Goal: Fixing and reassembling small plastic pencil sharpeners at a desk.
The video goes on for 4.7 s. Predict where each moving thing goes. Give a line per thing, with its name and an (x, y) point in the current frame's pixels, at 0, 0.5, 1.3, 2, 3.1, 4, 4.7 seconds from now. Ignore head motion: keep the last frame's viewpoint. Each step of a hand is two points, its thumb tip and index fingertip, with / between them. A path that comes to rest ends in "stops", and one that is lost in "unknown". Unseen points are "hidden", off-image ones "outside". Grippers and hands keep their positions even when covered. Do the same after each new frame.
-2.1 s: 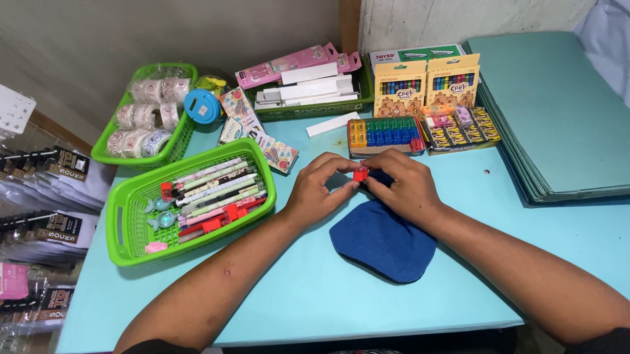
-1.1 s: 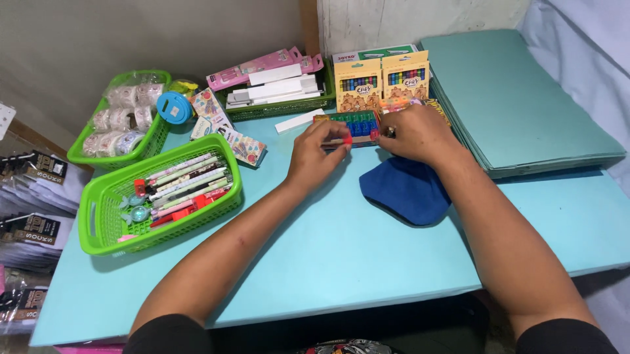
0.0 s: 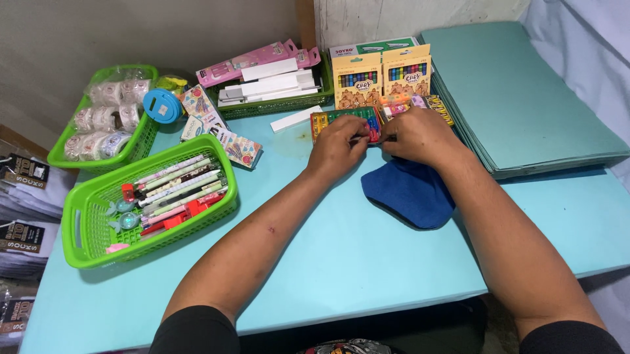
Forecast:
blue cloth: (408, 192) (409, 193) (407, 193) (386, 212) (253, 237) (268, 231) (289, 234)
red pencil sharpener: (372, 136) (374, 136) (373, 137) hidden (362, 143) stops
red pencil sharpener: (193, 207) (193, 207) (193, 207) (193, 207) (194, 214) (239, 165) (279, 175)
left hand: (365, 138)/(364, 130) (368, 146)/(368, 137) (367, 150)/(366, 131) (342, 151)/(336, 128) (185, 225)/(195, 215) (234, 172)/(243, 162) (272, 179)/(278, 171)
right hand: (387, 149)/(384, 142) (388, 149)/(387, 142) (384, 145)/(380, 133) (370, 145)/(369, 137) (201, 180)/(213, 173) (253, 159)/(252, 153) (287, 178)/(291, 171)

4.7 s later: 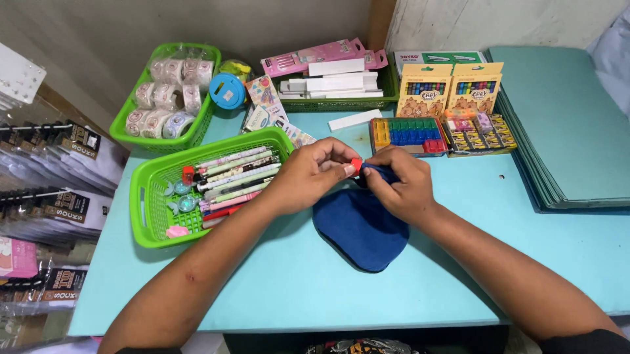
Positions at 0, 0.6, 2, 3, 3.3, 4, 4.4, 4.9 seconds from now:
blue cloth: (362, 225) (443, 195) (437, 194) (432, 197) (445, 194) (446, 196) (440, 195) (422, 210)
red pencil sharpener: (430, 147) (425, 139) (427, 131) (427, 136) (427, 138) (429, 140) (431, 139) hidden
red pencil sharpener: (355, 165) (395, 150) (400, 138) stops
left hand: (352, 169)/(356, 161) (395, 153)/(398, 148) (399, 142)/(403, 135) stops
right hand: (366, 170)/(371, 163) (429, 129)/(438, 127) (433, 129)/(436, 122) (423, 136)/(429, 136) (439, 137)/(440, 126) (436, 140)/(443, 135) (438, 130)/(440, 126) (422, 134)/(424, 129)

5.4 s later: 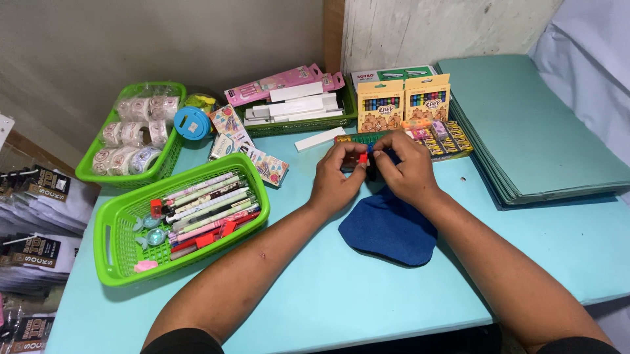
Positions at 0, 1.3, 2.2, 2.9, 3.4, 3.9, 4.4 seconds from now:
blue cloth: (390, 226) (389, 226) (384, 233) (313, 271) (318, 272) (333, 279) (367, 253)
red pencil sharpener: (362, 158) (366, 154) (348, 137) (257, 180) (202, 206) (205, 190) (326, 168)
green plastic basket of pens: (182, 218) (182, 218) (182, 218) (182, 219) (193, 212) (199, 213) (180, 214)
left hand: (363, 164)/(362, 150) (368, 163)/(360, 156) (353, 144)/(345, 120) (222, 191)/(223, 196) (216, 231)/(207, 227) (214, 218)/(217, 211) (347, 176)/(346, 180)
right hand: (379, 153)/(380, 148) (381, 160)/(379, 147) (367, 166)/(372, 165) (262, 227)/(259, 223) (263, 220)/(261, 217) (268, 216)/(267, 213) (351, 187)/(352, 177)

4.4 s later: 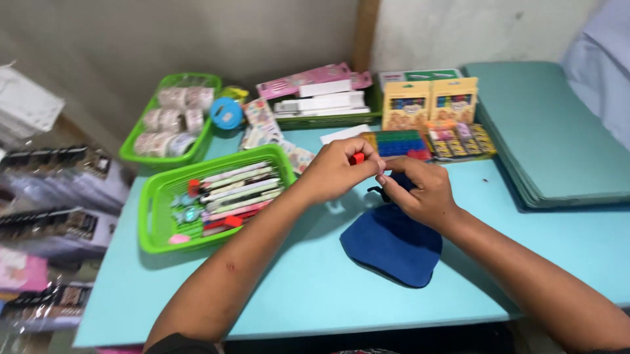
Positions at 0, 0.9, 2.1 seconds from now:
blue cloth: (393, 243) (404, 235) (406, 234)
red pencil sharpener: (358, 157) (370, 171) (378, 174)
left hand: (379, 167)/(377, 171) (388, 173)/(386, 165) (390, 179)/(398, 163)
right hand: (381, 178)/(384, 169) (398, 181)/(397, 170) (404, 176)/(405, 168)

